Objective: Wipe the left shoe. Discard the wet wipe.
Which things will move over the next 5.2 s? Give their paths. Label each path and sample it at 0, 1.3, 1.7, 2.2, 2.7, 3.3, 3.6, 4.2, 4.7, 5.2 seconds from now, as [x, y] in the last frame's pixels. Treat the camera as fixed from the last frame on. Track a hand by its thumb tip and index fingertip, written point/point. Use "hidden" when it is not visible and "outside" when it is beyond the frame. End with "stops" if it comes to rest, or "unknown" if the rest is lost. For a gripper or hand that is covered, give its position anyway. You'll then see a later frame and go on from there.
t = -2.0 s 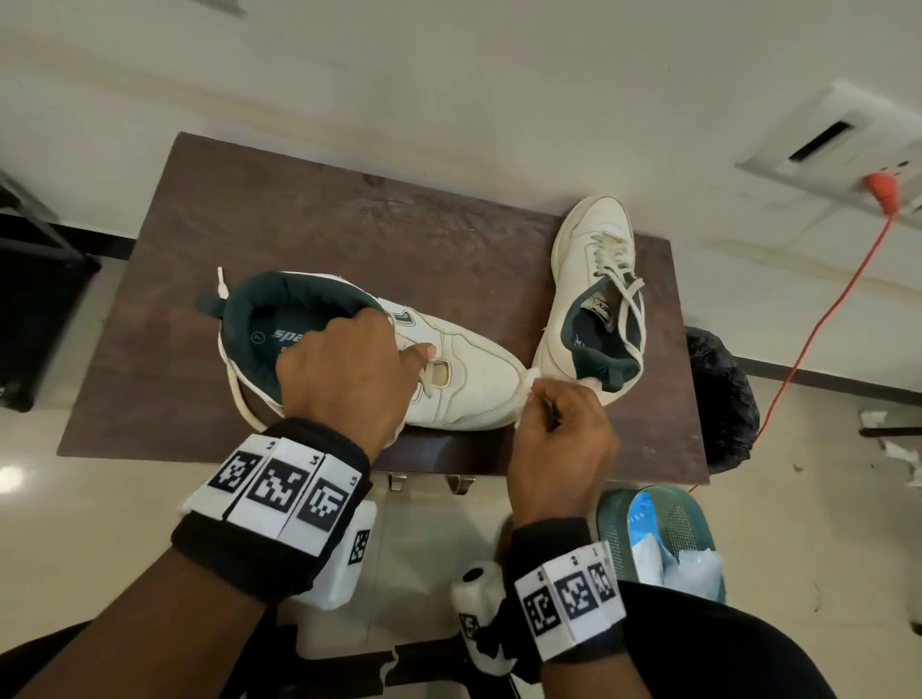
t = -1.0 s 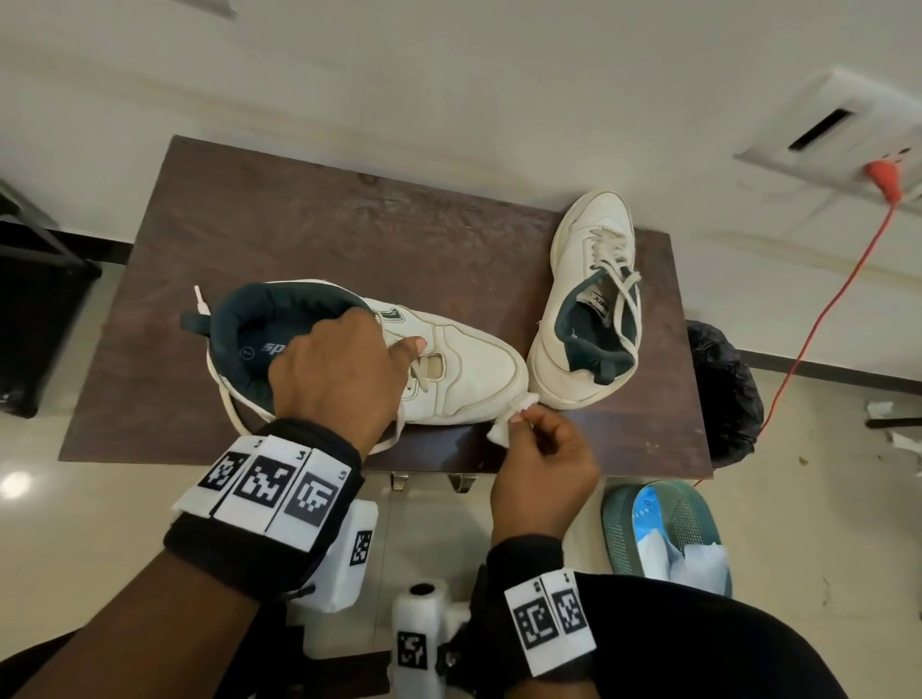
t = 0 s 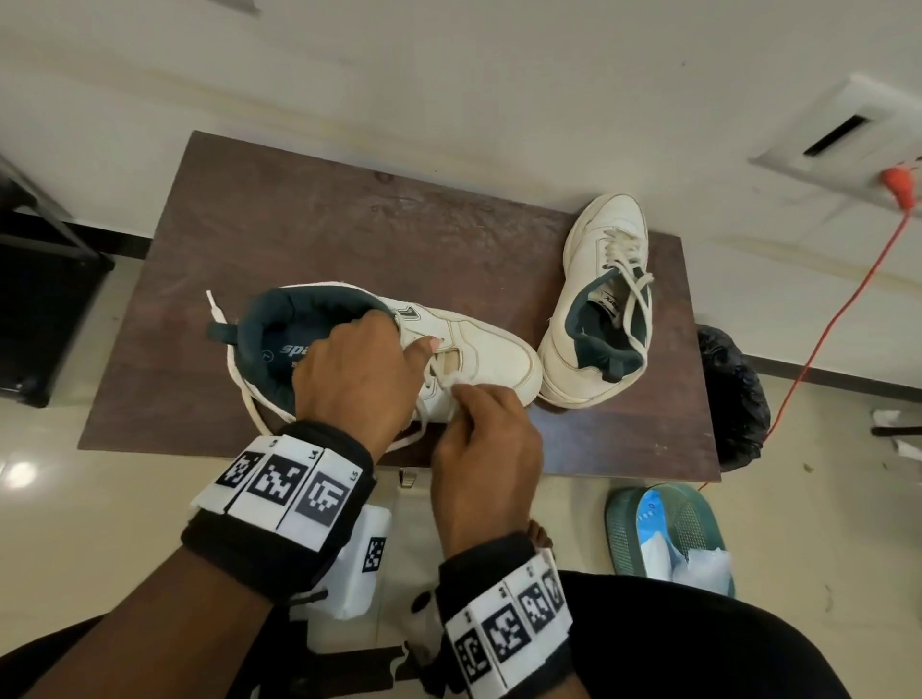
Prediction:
white sneaker with green lining: [389, 359] [388, 366] [391, 365] [396, 367] [401, 359] [397, 347] [386, 333] [389, 332] [387, 342] [387, 342]
white wet wipe: [447, 404] [504, 353] [513, 352] [497, 356] [471, 355] [457, 359] [456, 364] [554, 423] [771, 521] [815, 466]
left hand: [441, 328]/[393, 352] [433, 324]/[399, 363] [423, 310]/[391, 357] [425, 312]/[411, 336] [430, 305]/[430, 347] [416, 296]/[426, 315] [396, 287]/[418, 298] [480, 402]/[470, 375] [757, 519]/[735, 478] [780, 446]/[759, 446]
right hand: [466, 407]/[455, 384] [528, 349]/[514, 329] [535, 342]/[521, 322] [510, 350]/[506, 330] [481, 347]/[475, 332] [472, 354]/[465, 334] [453, 378]/[452, 350] [561, 443]/[573, 410] [814, 549]/[819, 526] [820, 461]/[838, 462]

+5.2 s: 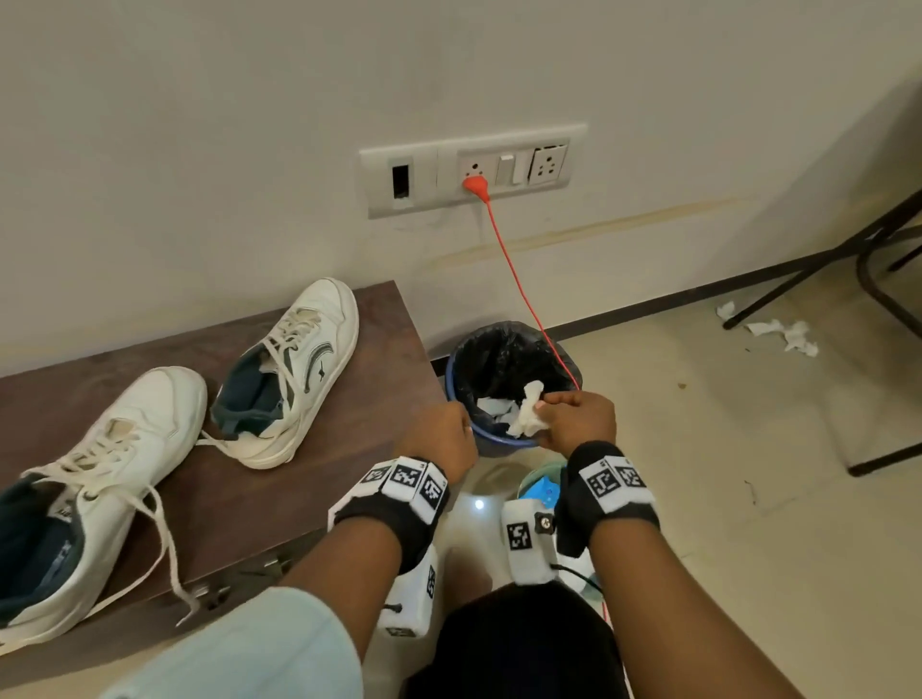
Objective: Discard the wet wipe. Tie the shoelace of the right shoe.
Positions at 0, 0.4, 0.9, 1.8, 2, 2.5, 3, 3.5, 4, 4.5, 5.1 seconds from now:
white sneaker with green lining: [89, 497] [89, 497] [89, 497] [89, 497] [89, 497] [89, 497] [83, 509] [53, 495] [44, 492] stops
white sneaker with green lining: [285, 375] [285, 375] [285, 375] [278, 367] [275, 364] [280, 406] [291, 408] [302, 391] [265, 404] [259, 406] [237, 403]
white wet wipe: [529, 412] [502, 401] hidden hidden hidden hidden hidden hidden hidden hidden hidden
left hand: [465, 417]/[464, 422] [478, 393]/[479, 391] [438, 448]/[444, 447] [223, 472]/[238, 454] [212, 434]/[212, 425] [231, 412]/[238, 383] [183, 492]/[206, 430] [149, 441]/[156, 405] [238, 405]/[254, 376] [224, 393]/[235, 388] [232, 389]/[233, 383]
right hand: [527, 407]/[531, 403] [549, 387]/[547, 380] [472, 430]/[460, 433] [214, 417]/[247, 386] [210, 403]/[255, 441] [258, 405]/[281, 408] [288, 410]/[287, 382] [306, 379]/[296, 359] [243, 402]/[266, 387] [240, 429]/[265, 431] [186, 405]/[157, 415]

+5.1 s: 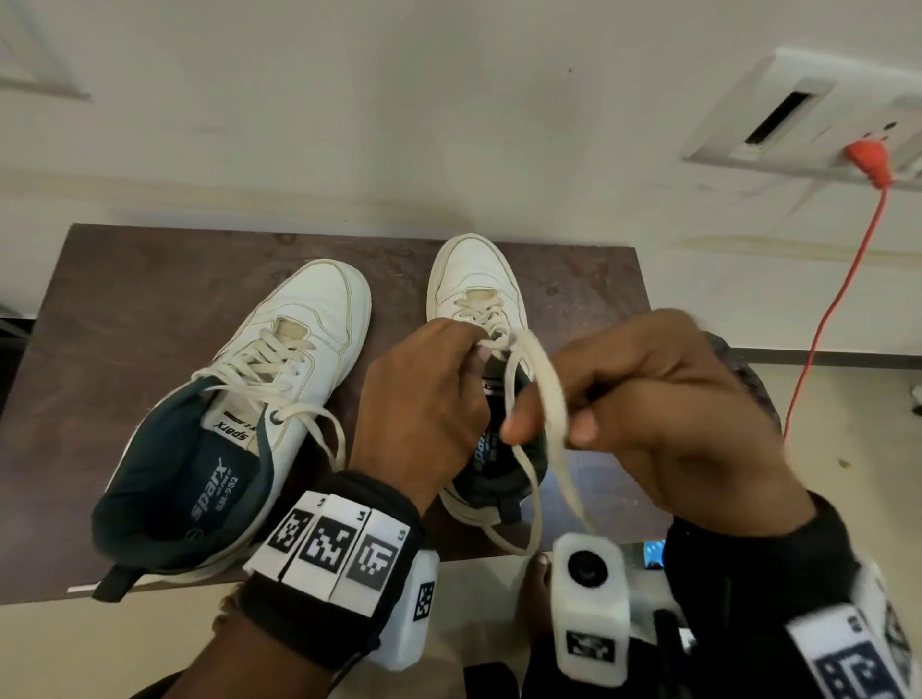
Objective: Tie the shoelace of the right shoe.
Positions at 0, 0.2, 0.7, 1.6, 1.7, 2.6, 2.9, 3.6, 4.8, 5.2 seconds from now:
left hand: [485, 357]/[484, 348] [463, 345]/[482, 336] [448, 319]/[463, 303] [392, 274]/[454, 306] [382, 273]/[460, 316] [467, 337]/[444, 362] [479, 353]/[469, 336] [471, 348]/[478, 333] [447, 364]/[446, 319] [470, 335]/[473, 325]
right hand: [565, 431]/[509, 428] [522, 378]/[490, 377] [496, 347]/[488, 343] [652, 268]/[633, 288] [551, 310]/[539, 313] [496, 358]/[489, 334] [498, 341]/[490, 329] [546, 311]/[520, 344] [518, 348]/[526, 319] [520, 337]/[507, 330]

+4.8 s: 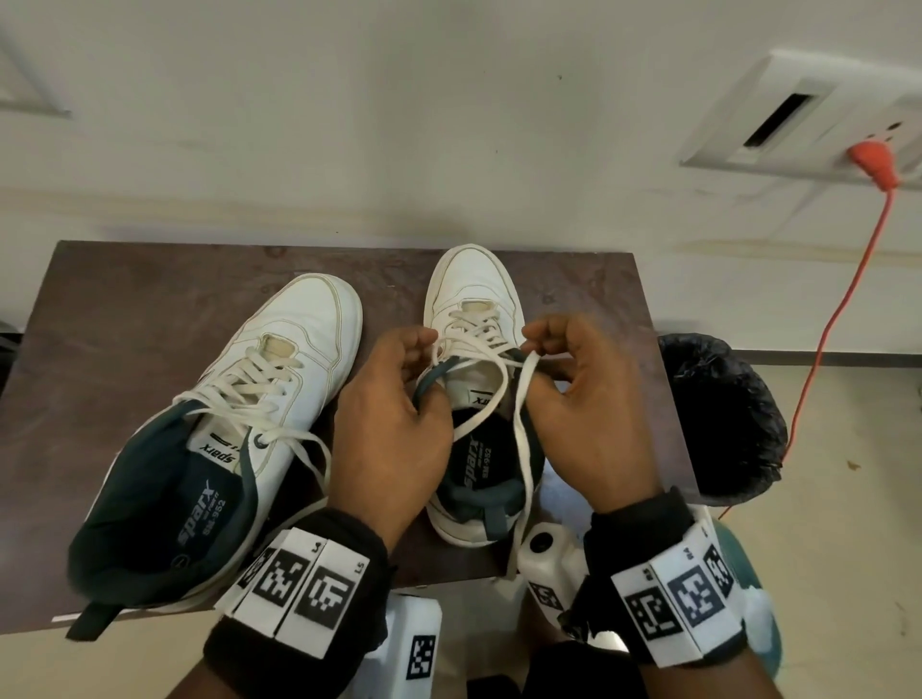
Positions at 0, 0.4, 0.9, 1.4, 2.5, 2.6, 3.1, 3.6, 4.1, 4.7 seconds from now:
left hand: [439, 380]/[437, 334] [461, 352]/[464, 340] [439, 356]/[455, 348] [426, 344]/[448, 355] [485, 358]/[488, 346] [492, 362]/[496, 348] [501, 389]/[517, 358] [492, 365]/[478, 334] [460, 368]/[468, 328] [451, 350]/[477, 305]
right hand: [512, 364]/[519, 334] [512, 353]/[500, 344] [564, 316]/[538, 354] [569, 308]/[528, 359] [492, 370]/[492, 339] [499, 364]/[494, 347] [517, 343]/[503, 344] [499, 355]/[489, 358] [498, 358]/[490, 350] [491, 355]/[486, 350]

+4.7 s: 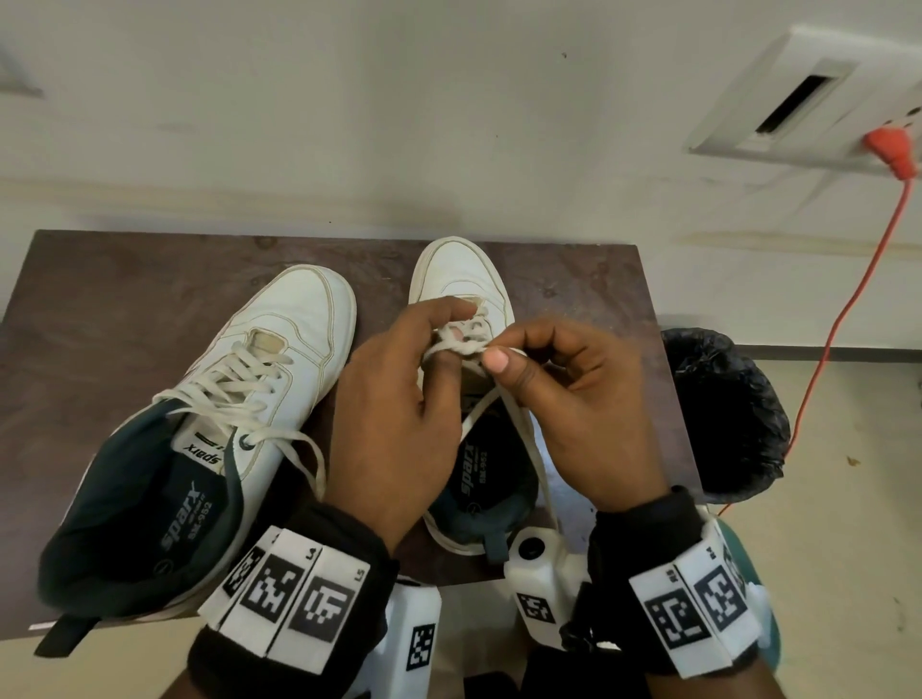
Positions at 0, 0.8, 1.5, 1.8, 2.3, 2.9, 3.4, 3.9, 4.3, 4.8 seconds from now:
left hand: [448, 346]/[476, 298] [461, 349]/[471, 322] [447, 356]/[462, 311] [443, 335]/[405, 231] [331, 368]/[349, 294] [451, 368]/[460, 348] [439, 349]/[439, 350] [357, 344]/[364, 345] [324, 389]/[324, 407] [397, 337]/[406, 354]
right hand: [491, 352]/[485, 346] [496, 350]/[490, 344] [495, 349]/[488, 347] [504, 340]/[499, 339] [564, 323]/[561, 330] [521, 339]/[503, 335] [533, 320]/[518, 329] [582, 315]/[567, 331] [583, 366]/[592, 407] [596, 317]/[555, 342]

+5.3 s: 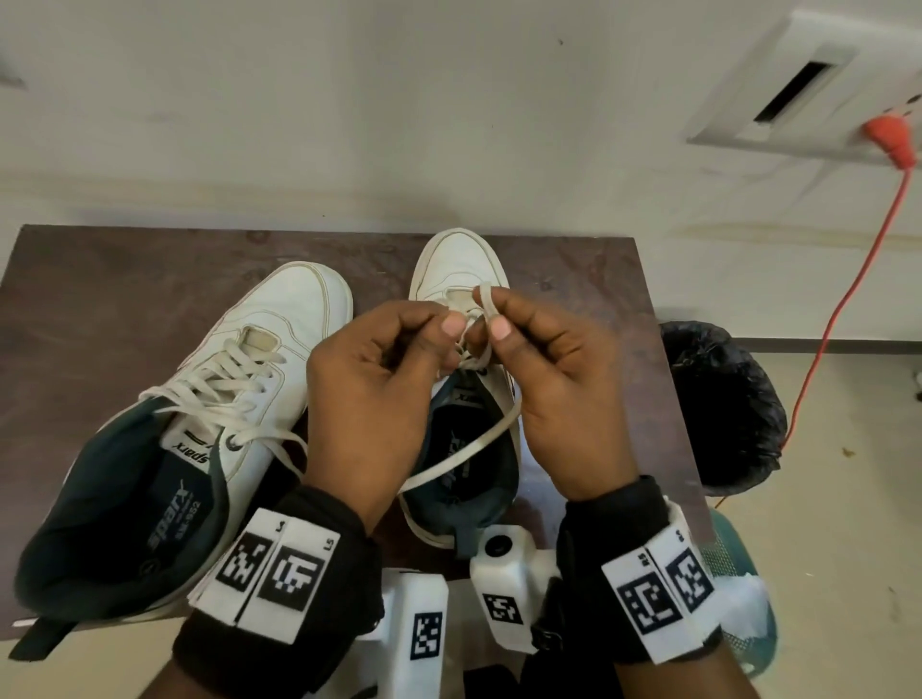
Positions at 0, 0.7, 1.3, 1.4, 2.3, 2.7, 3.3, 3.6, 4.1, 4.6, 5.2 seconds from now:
left hand: [456, 312]/[470, 319] [510, 353]/[484, 262] [492, 347]/[494, 303] [482, 339]/[489, 304] [459, 348]/[470, 289] [460, 354]/[456, 344] [486, 360]/[454, 370] [455, 359]/[464, 341] [397, 347]/[406, 346] [380, 345]/[386, 328] [414, 314]/[396, 367]
right hand: [499, 322]/[486, 289] [497, 330]/[503, 312] [498, 348]/[484, 306] [491, 343]/[481, 308] [486, 335]/[477, 326] [474, 349]/[475, 333] [474, 347]/[475, 336] [485, 343]/[485, 333] [528, 337]/[527, 350] [537, 347]/[538, 358] [517, 353]/[525, 322]

